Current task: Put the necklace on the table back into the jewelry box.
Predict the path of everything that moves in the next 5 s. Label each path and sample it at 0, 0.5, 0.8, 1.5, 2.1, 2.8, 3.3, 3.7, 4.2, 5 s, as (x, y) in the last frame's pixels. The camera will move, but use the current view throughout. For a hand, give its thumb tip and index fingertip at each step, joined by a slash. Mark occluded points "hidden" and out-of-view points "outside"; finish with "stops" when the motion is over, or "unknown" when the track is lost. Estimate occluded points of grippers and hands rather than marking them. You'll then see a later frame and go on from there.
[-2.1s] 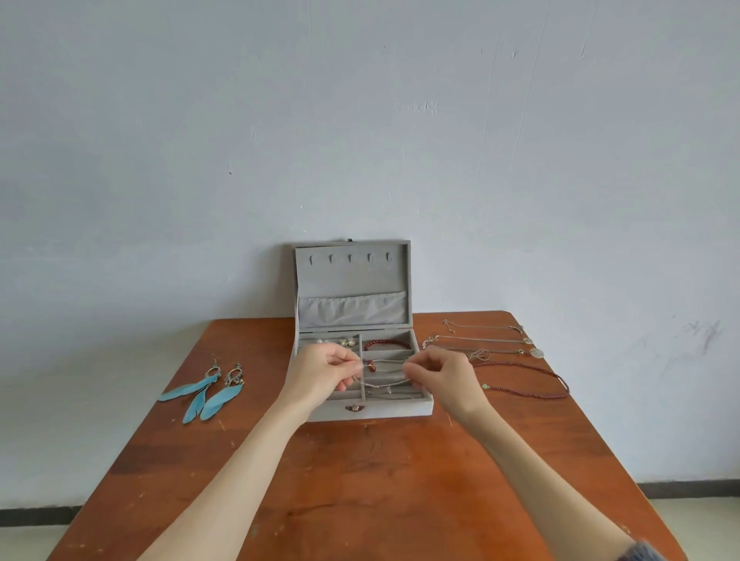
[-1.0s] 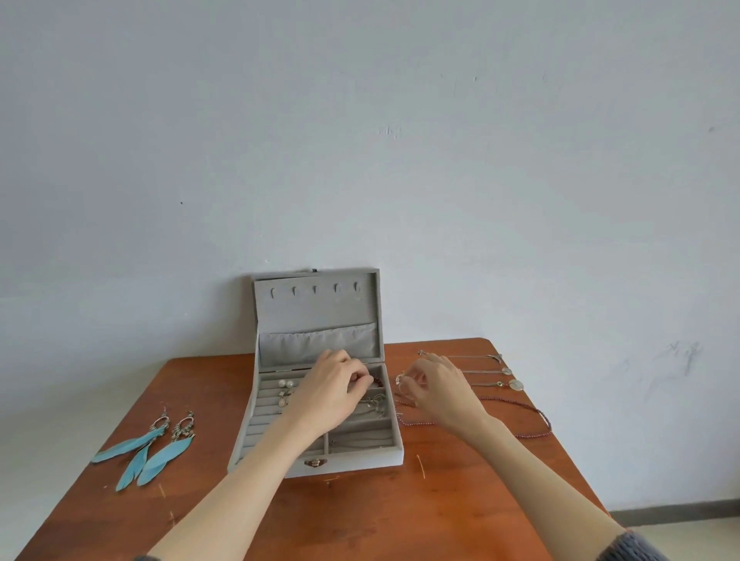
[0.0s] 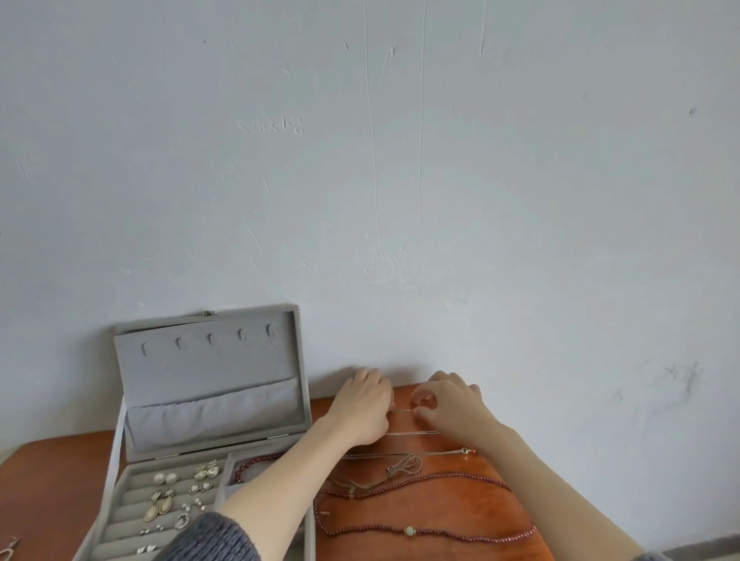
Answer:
thin silver chain necklace: (402, 409) (368, 353) (272, 391) (92, 392) (147, 348) (175, 385) (151, 367) stops
left hand: (385, 396)/(391, 396) (351, 331)/(357, 344) (252, 346)/(263, 357) (118, 374)/(107, 412) (135, 334)/(111, 380) (164, 353)/(164, 378) (170, 386)/(160, 400) (166, 394)/(172, 397) (207, 384)/(217, 383) (400, 427)/(395, 427)
right hand: (416, 402)/(407, 398) (376, 376)/(370, 390) (315, 371)/(312, 392) (137, 381)/(137, 402) (184, 340)/(186, 360) (199, 388)/(195, 392) (201, 395)/(197, 394) (197, 394)/(206, 396) (255, 373)/(262, 379) (455, 432)/(452, 430)

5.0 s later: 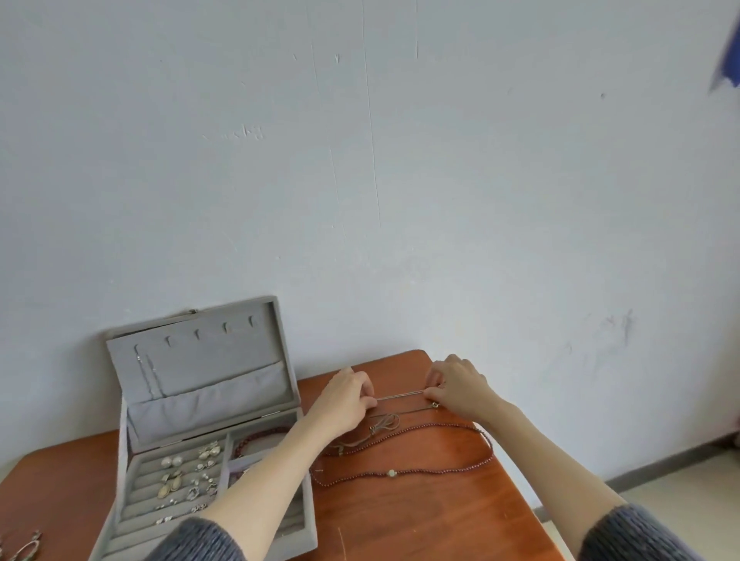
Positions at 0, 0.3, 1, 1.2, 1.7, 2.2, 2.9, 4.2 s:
silver chain necklace with small pendant: (400, 394) (400, 389) (218, 391) (80, 373) (32, 385) (135, 339) (165, 358) (176, 365)
left hand: (379, 393)/(375, 394) (370, 377)/(372, 384) (318, 349)/(321, 358) (259, 322)/(258, 356) (163, 347)/(148, 381) (163, 325)/(142, 364) (206, 378)/(195, 404) (182, 387)/(158, 415)
right hand: (427, 391)/(424, 390) (429, 378)/(426, 381) (315, 329)/(312, 339) (271, 298)/(256, 316) (192, 343)/(200, 364) (199, 327)/(212, 351) (217, 359)/(217, 368) (217, 382)/(216, 386)

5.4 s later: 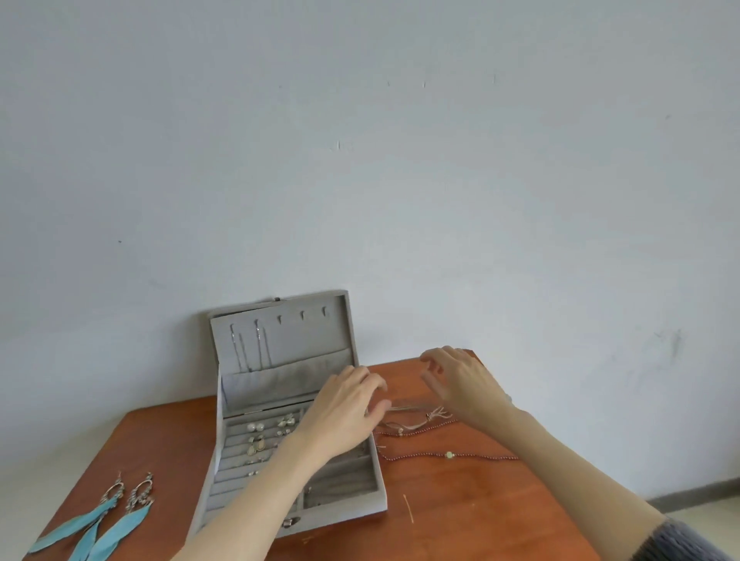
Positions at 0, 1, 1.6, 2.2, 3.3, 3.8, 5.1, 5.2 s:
cord necklace with round pale pendant: (434, 414) (447, 345) (366, 324) (278, 358) (279, 309) (281, 322) (282, 332) (282, 333)
left hand: (393, 392)/(390, 375) (424, 342)/(421, 351) (357, 284)/(367, 310) (263, 329)/(264, 347) (275, 304)/(262, 319) (277, 326)/(267, 352) (276, 357)/(279, 352) (279, 359)/(283, 353)
right hand: (421, 363)/(418, 353) (468, 362)/(463, 372) (368, 362)/(348, 369) (321, 341)/(325, 381) (299, 307)/(311, 326) (304, 322)/(313, 346) (291, 339)/(301, 336) (291, 340)/(298, 338)

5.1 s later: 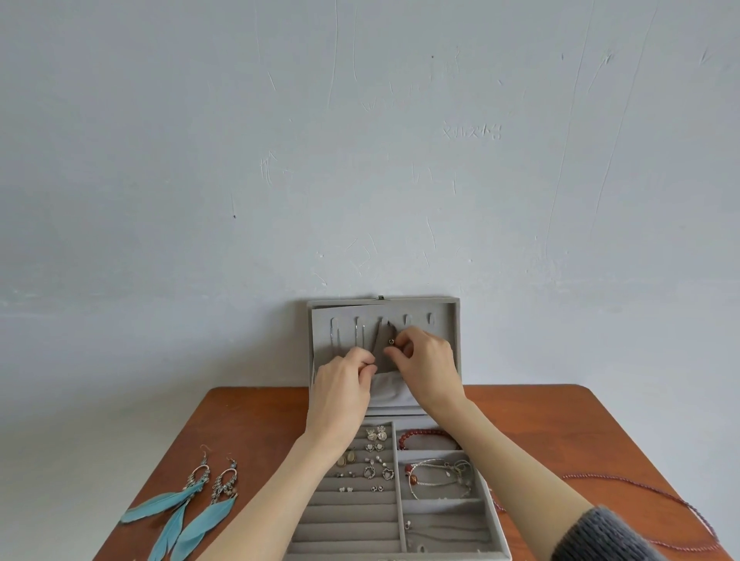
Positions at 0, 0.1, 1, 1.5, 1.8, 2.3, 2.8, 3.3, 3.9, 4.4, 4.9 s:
dark red beaded necklace: (619, 509) (619, 509) (619, 509) (619, 509) (619, 509) (619, 509) (619, 509) (619, 509) (619, 509) (619, 516) (663, 527)
left hand: (372, 361)/(374, 355) (375, 364)/(378, 358) (373, 375)/(377, 369) (379, 376)/(382, 359) (377, 377)/(383, 355) (375, 378)/(378, 360) (373, 374)/(370, 362) (371, 368)/(371, 362) (491, 442)/(487, 413) (555, 467)/(544, 449) (564, 445)/(561, 440)
right hand: (389, 343)/(398, 342) (389, 345)/(396, 343) (390, 356)/(385, 350) (395, 384)/(388, 375) (387, 383)/(380, 363) (392, 378)/(381, 357) (398, 366)/(396, 360) (403, 360)/(399, 361) (543, 433)/(531, 417) (623, 477)/(615, 464) (653, 447)/(650, 457)

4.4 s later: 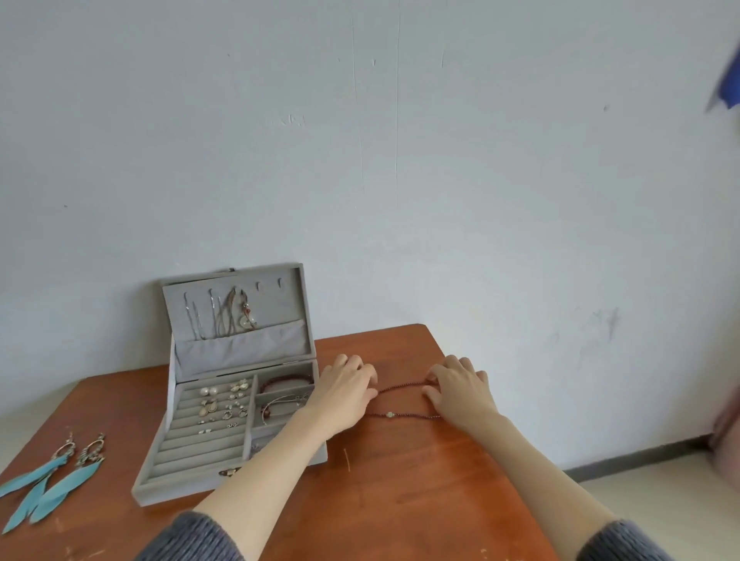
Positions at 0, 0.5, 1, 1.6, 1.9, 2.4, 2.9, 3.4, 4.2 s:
dark red beaded necklace: (399, 400) (394, 392) (323, 444) (229, 517) (228, 532) (232, 439) (234, 425) (256, 321) (260, 315)
left hand: (376, 382)/(375, 372) (365, 360)/(364, 357) (303, 384)/(310, 388) (260, 413)/(270, 414) (275, 450)/(285, 446) (242, 424)/(245, 435) (256, 384)/(273, 390) (255, 301)/(254, 315) (250, 285)/(244, 294)
right hand: (423, 379)/(425, 373) (428, 351)/(426, 358) (382, 370)/(375, 365) (278, 456)/(280, 443) (291, 430)/(282, 418) (303, 355)/(293, 374) (271, 351)/(259, 360) (273, 306)/(276, 322) (275, 294)/(278, 313)

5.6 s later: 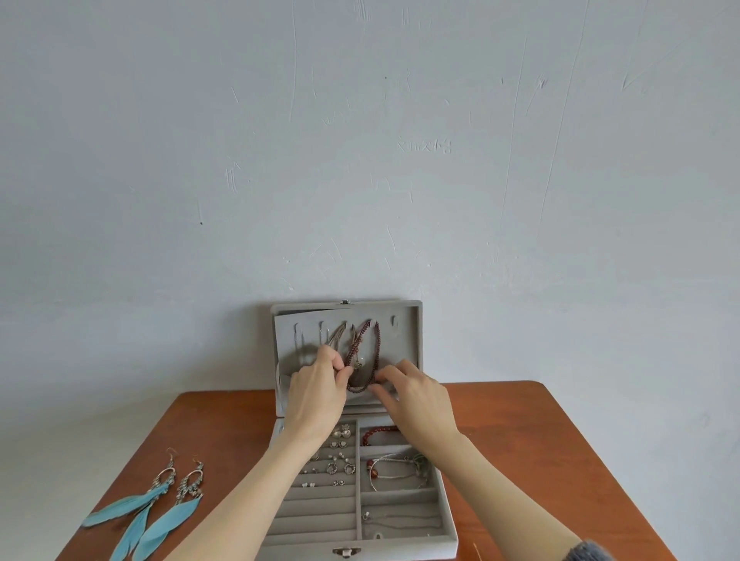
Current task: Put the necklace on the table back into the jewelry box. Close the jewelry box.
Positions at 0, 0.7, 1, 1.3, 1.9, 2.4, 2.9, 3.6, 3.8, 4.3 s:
turquoise feather earring: (136, 507) (136, 507) (136, 507) (136, 507) (136, 507) (136, 507) (159, 503) (150, 531) (221, 536) outside
turquoise feather earring: (172, 516) (172, 516) (172, 516) (172, 516) (172, 516) (172, 516) (195, 509) (239, 493) (297, 547) outside
left hand: (349, 360)/(339, 363) (363, 397)/(357, 390) (362, 370)/(360, 367) (365, 378)/(365, 366) (310, 416)/(318, 401) (139, 465)/(150, 451) (176, 443)/(177, 438) (184, 430)/(181, 443) (248, 434)/(243, 448) (478, 477)/(474, 486)
right hand: (368, 380)/(376, 375) (379, 369)/(376, 370) (380, 374)/(373, 372) (372, 384)/(371, 371) (349, 424)/(345, 406) (203, 464)/(208, 454) (196, 444)/(205, 442) (243, 426)/(236, 433) (304, 433)/(298, 448) (536, 475)/(527, 479)

